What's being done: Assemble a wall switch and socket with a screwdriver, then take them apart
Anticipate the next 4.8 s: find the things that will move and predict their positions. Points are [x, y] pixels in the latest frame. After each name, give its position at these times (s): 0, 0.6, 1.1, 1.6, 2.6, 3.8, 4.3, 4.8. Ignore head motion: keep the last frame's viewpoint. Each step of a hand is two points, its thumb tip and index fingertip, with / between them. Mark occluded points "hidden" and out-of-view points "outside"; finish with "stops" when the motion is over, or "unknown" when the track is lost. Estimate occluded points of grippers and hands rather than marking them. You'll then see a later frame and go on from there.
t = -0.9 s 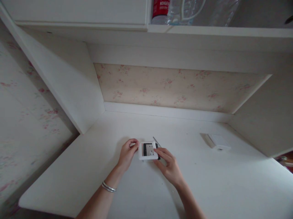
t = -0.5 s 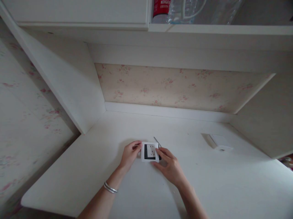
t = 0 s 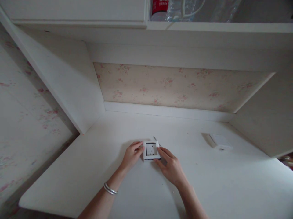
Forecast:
left hand: [144, 147]/[145, 142] [145, 149]/[146, 142] [149, 159]/[148, 143] [150, 161]/[147, 142] stops

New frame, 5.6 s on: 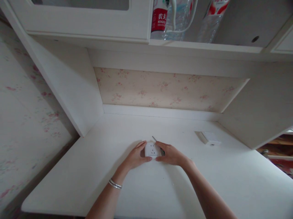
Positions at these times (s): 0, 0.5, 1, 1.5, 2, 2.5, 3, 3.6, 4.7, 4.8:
right hand: [158, 160]/[154, 145] [157, 160]/[153, 146] [159, 160]/[154, 144] [158, 162]/[154, 146] [158, 161]/[154, 145] [158, 162]/[153, 147] [158, 163]/[154, 147] [155, 161]/[153, 148] [155, 166]/[151, 142] [153, 165]/[150, 141]

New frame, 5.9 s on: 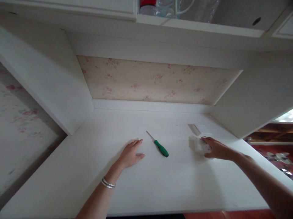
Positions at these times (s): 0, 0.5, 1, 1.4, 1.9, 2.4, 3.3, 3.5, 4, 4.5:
white square socket cover frame: [203, 144] [207, 142] [209, 144] [210, 141] stops
white wall socket with back box: [201, 145] [206, 143] [207, 145] [208, 142] stops
green-handled screwdriver: [157, 144] [157, 144] [157, 144] [157, 144] [157, 144] [153, 145] [137, 141] [123, 138] [120, 138] [118, 141]
left hand: [143, 155]/[143, 140] [143, 156]/[144, 142] [143, 156]/[144, 143] [143, 155]/[144, 143] [143, 155]/[144, 143] [143, 150]/[145, 144] [136, 142]/[137, 137] [124, 138]/[124, 136] [122, 140]/[121, 136] [145, 152]/[146, 153]
right hand: [207, 153]/[200, 139] [209, 152]/[205, 133] [201, 155]/[200, 153] [202, 148]/[203, 149] [201, 149]/[202, 153] [154, 151]/[154, 145] [143, 154]/[139, 146] [143, 153]/[140, 148] [145, 147]/[143, 147] [147, 144]/[146, 145]

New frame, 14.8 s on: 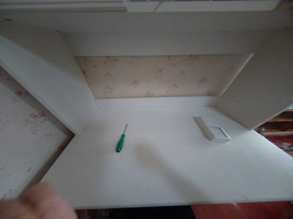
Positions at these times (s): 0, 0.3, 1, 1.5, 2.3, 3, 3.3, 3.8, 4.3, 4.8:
white square socket cover frame: [218, 133] [218, 133] [217, 133] [186, 131] [155, 132] [152, 132] [152, 132] [152, 132] [151, 133] [144, 132]
white wall socket with back box: [217, 134] [217, 134] [215, 134] [186, 132] [155, 133] [152, 133] stops

